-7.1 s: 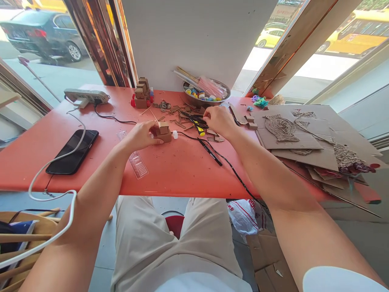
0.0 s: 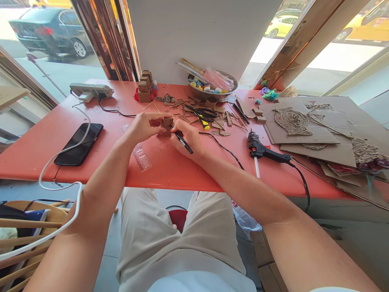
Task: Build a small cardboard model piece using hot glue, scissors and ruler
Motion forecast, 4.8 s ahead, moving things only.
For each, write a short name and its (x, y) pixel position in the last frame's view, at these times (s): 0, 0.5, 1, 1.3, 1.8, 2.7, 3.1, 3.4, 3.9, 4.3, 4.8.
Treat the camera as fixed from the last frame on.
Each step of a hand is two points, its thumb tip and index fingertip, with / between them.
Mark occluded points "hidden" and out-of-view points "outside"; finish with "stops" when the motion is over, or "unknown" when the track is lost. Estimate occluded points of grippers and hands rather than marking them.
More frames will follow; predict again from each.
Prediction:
small cardboard model with white caps: (166, 126) (167, 126) (166, 122) (165, 125) (167, 131) (165, 128) (166, 140) (166, 138) (168, 135) (166, 126) (167, 128)
black pen: (184, 142) (190, 142) (202, 125) (184, 131) (185, 133) (183, 133) (187, 137) (186, 137) (184, 135) (181, 132) (191, 132)
left hand: (168, 133)/(170, 119) (167, 134)/(170, 113) (164, 131)/(163, 121) (162, 133)/(162, 123) (158, 143)/(160, 128) (151, 135)/(151, 129) (153, 140)/(154, 135) (153, 141)/(155, 133) (162, 138)/(166, 129) (160, 124)/(163, 125) (166, 137)/(167, 127)
right hand: (169, 135)/(173, 135) (172, 128)/(174, 130) (188, 110)/(187, 116) (175, 129)/(177, 125) (178, 138)/(176, 127) (175, 131)/(176, 127) (180, 139)/(179, 131) (180, 140)/(178, 133) (176, 137)/(175, 133) (175, 132)/(170, 127) (177, 126)/(182, 124)

